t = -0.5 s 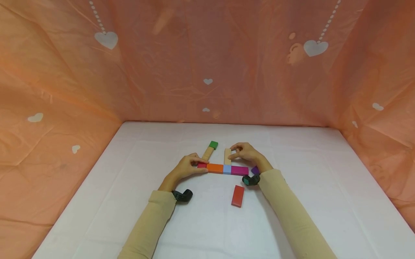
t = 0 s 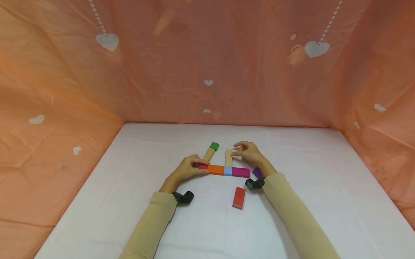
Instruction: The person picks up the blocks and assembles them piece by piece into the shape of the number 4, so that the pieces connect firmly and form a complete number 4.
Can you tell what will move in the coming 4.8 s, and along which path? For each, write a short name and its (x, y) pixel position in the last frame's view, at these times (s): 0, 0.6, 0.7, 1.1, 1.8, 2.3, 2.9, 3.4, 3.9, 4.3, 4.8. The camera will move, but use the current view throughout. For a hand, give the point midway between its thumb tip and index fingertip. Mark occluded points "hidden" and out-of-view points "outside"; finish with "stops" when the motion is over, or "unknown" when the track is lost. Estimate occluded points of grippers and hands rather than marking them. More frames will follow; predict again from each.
right hand: (230, 151) (237, 152) (240, 152) (247, 154) (260, 162) (260, 169) stops

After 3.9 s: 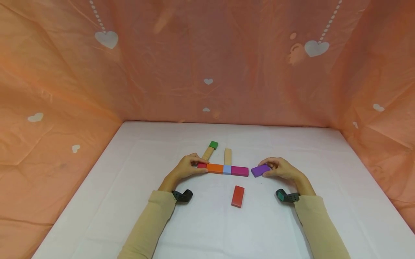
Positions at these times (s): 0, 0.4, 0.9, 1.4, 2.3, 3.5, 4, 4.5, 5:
purple rectangular block: (261, 170) (261, 169) (261, 168) (259, 167) (252, 169) (242, 173) (239, 176) (235, 179) (233, 180)
right hand: (260, 171) (260, 171) (259, 168) (257, 168) (250, 169) (240, 175) (237, 177) (233, 180) (231, 181)

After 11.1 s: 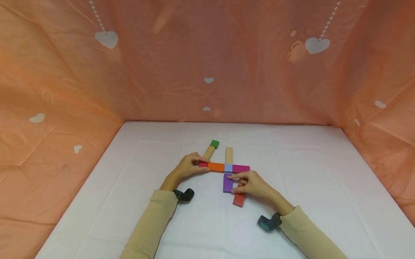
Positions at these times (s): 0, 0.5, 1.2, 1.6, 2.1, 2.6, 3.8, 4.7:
right hand: (227, 186) (228, 185) (227, 183) (227, 183) (228, 182) (229, 183) (239, 195) (238, 197)

